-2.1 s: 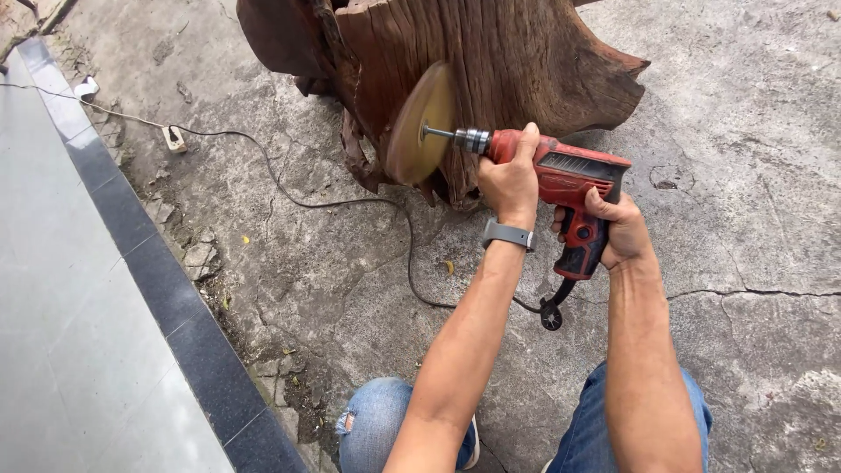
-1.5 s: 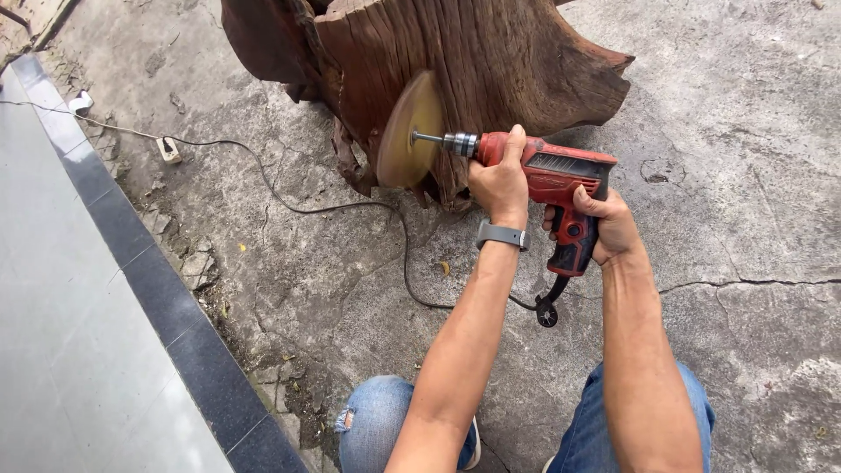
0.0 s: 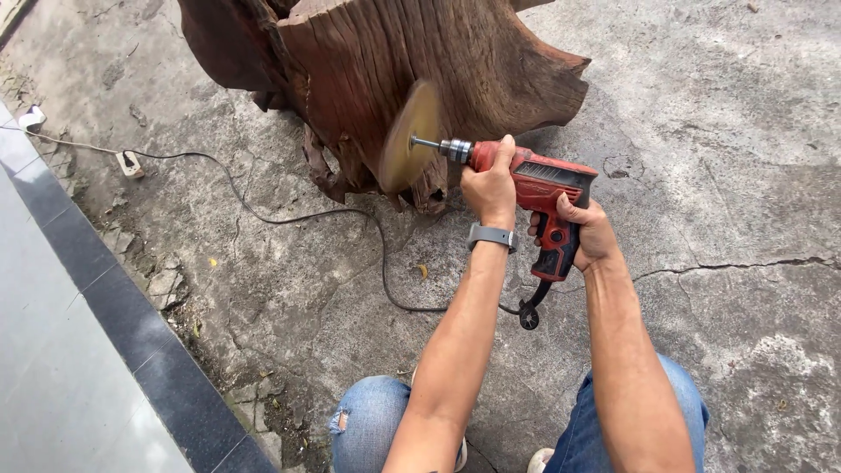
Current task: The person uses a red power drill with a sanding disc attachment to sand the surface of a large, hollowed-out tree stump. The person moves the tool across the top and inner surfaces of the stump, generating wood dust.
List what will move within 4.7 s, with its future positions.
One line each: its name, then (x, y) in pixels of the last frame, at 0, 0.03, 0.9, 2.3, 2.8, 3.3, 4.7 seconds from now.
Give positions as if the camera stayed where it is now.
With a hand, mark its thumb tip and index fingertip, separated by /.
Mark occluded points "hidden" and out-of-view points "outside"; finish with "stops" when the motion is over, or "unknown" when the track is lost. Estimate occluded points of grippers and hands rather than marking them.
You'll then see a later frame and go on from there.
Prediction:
red power drill with sanding disc: (523, 173) (525, 174) (573, 210) (463, 139) (454, 150) (437, 143) (455, 131)
left hand: (512, 142)/(490, 158) (514, 143)/(493, 158) (524, 297)/(517, 227) (460, 208)/(447, 184) (445, 210)/(439, 205) (432, 201)/(427, 192) (439, 195)/(434, 164)
right hand: (554, 192)/(543, 190) (555, 194)/(544, 191) (595, 181)/(556, 180) (443, 116)/(461, 113) (441, 128)/(460, 131) (417, 118)/(444, 120) (442, 112)/(459, 105)

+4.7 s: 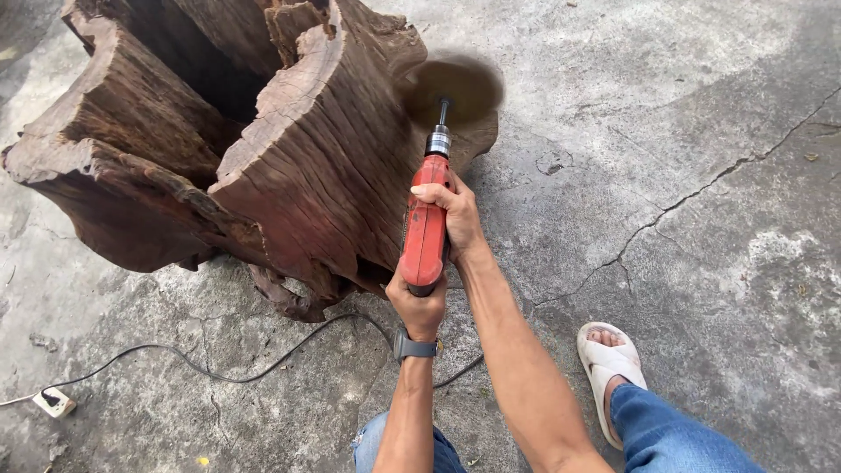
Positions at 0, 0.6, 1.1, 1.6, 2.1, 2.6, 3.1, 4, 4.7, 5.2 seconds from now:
red power drill with sanding disc: (428, 204) (398, 225) (424, 225) (436, 229) (412, 239) (416, 237) (404, 239) (400, 224) (389, 211) (385, 211)
left hand: (439, 269)/(420, 243) (416, 285)/(384, 264) (431, 287)/(419, 278) (435, 291)/(426, 278) (422, 294)/(397, 275) (421, 299)/(406, 281) (411, 300)/(391, 281) (415, 289)/(395, 272) (411, 278)/(386, 261) (409, 275)/(385, 256)
right hand: (412, 193)/(423, 180) (378, 214)/(396, 199) (409, 211)/(421, 202) (424, 217)/(435, 211) (396, 226)/(412, 217) (400, 222)/(414, 213) (385, 226)/(402, 213) (380, 212)/(397, 198) (363, 197)/(385, 177) (363, 196)/(384, 178)

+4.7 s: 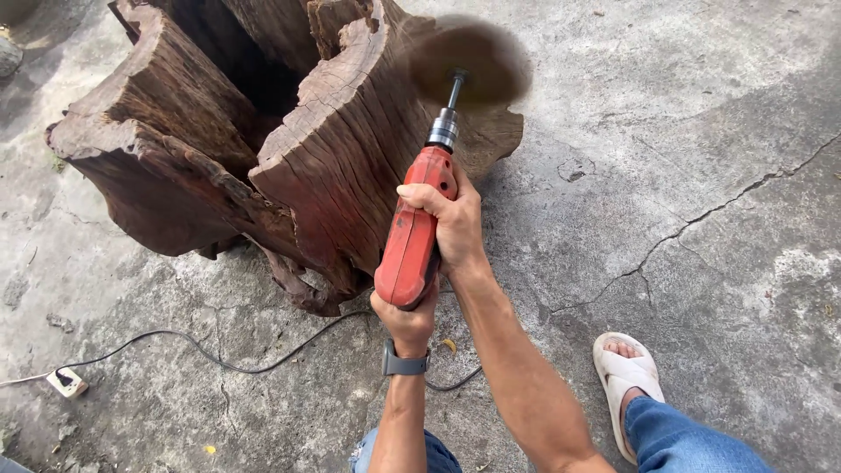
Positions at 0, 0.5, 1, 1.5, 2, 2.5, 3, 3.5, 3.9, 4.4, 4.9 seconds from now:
red power drill with sanding disc: (420, 204) (417, 204) (435, 206) (437, 186) (433, 193) (436, 164) (428, 181) (431, 144) (449, 112) (444, 116) (460, 118)
left hand: (436, 272)/(412, 254) (434, 269)/(412, 248) (439, 284)/(421, 261) (440, 265)/(426, 244) (446, 268)/(427, 247) (443, 250)/(427, 229) (437, 263)/(416, 239) (441, 235)/(425, 214) (452, 209)/(441, 183) (454, 212)/(442, 191) (465, 213)/(458, 202)
right hand: (399, 187)/(420, 169) (399, 186)/(418, 171) (418, 188)/(432, 175) (422, 167)/(433, 159) (419, 173)/(435, 167) (426, 143)/(440, 141) (420, 157)/(437, 150) (423, 120)/(435, 119) (440, 94)/(439, 88) (435, 99)/(434, 88) (450, 107)/(447, 101)

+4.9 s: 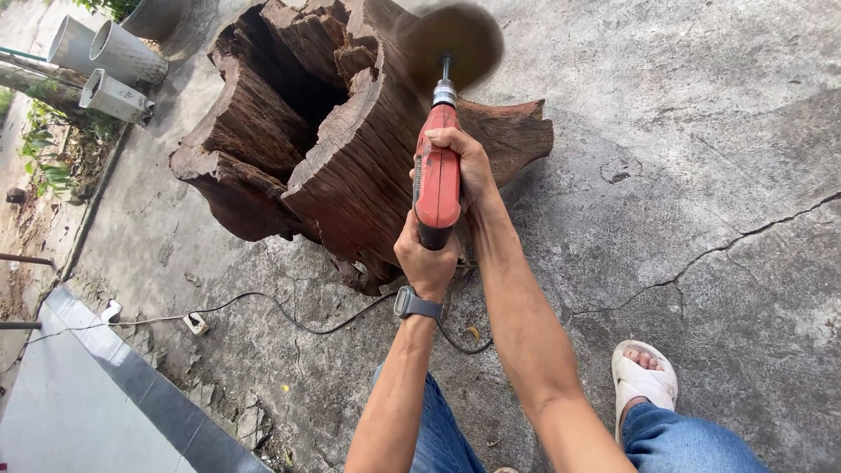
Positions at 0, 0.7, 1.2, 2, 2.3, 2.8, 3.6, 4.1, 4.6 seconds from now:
red power drill with sanding disc: (440, 147) (438, 133) (433, 142) (428, 153) (435, 151) (437, 135) (451, 142) (460, 151) (447, 166)
left hand: (448, 224)/(440, 216) (444, 215)/(436, 204) (442, 220)/(430, 203) (439, 226)/(429, 207) (444, 229)/(436, 214) (444, 214)/(434, 195) (454, 217)/(447, 203) (463, 217)/(456, 205) (447, 239)/(438, 214)
right hand: (427, 141)/(431, 132) (422, 125)/(427, 114) (418, 134)/(422, 124) (411, 145)/(418, 135) (420, 144)/(423, 133) (422, 128)/(426, 118) (438, 136)/(439, 120) (450, 142)/(451, 129) (437, 157)/(439, 147)

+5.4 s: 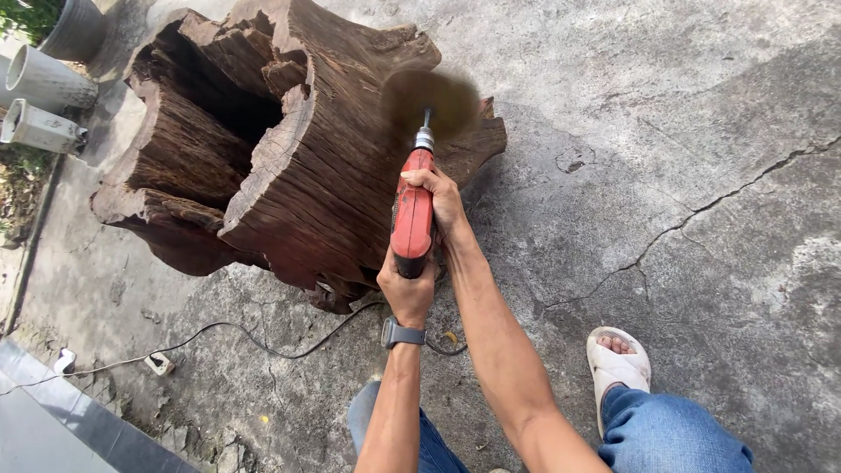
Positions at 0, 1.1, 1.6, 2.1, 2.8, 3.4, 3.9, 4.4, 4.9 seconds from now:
red power drill with sanding disc: (415, 188) (431, 209) (444, 206) (441, 209) (441, 208) (493, 254) (501, 223) (464, 170) (448, 165)
left hand: (425, 260)/(409, 232) (432, 275)/(416, 249) (445, 266)/(436, 249) (440, 271)/(431, 252) (441, 273)/(432, 250) (499, 257)/(515, 245) (517, 224)/(515, 208) (484, 160)/(472, 160) (467, 155)/(451, 158)
right hand: (402, 179)/(407, 173) (422, 200)/(427, 192) (435, 195)/(439, 193) (435, 197)/(439, 193) (431, 198)/(437, 194) (461, 237)/(510, 215) (506, 297)/(534, 238) (456, 240)/(487, 184) (435, 227)/(469, 176)

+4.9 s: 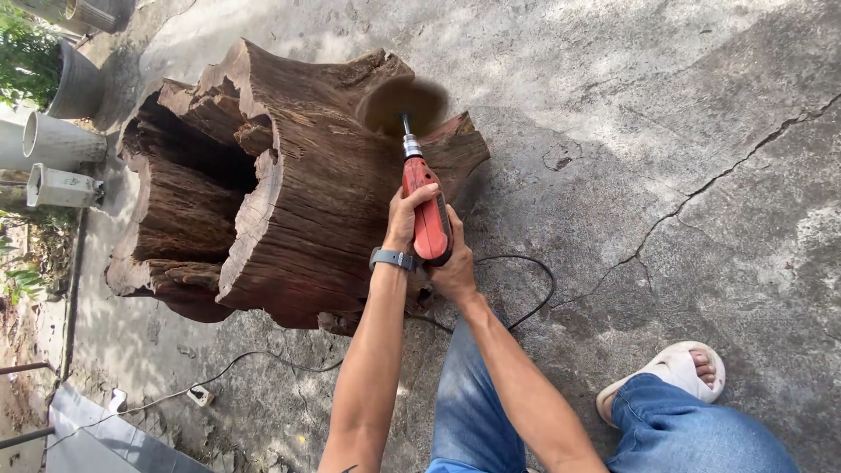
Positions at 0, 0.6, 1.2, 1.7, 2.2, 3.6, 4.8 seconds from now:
red power drill with sanding disc: (424, 196) (422, 204) (437, 205) (447, 203) (458, 205) (415, 211) (409, 229)
left hand: (440, 185)/(427, 186) (437, 198)/(429, 191) (455, 201)/(446, 194) (467, 198)/(451, 194) (480, 203)/(462, 199) (430, 205)/(424, 203) (424, 222)/(424, 223)
right hand: (421, 256)/(446, 203) (423, 263)/(446, 209) (432, 261)/(459, 210) (437, 260)/(466, 212) (441, 256)/(476, 215) (417, 275)/(439, 216) (399, 289)/(434, 239)

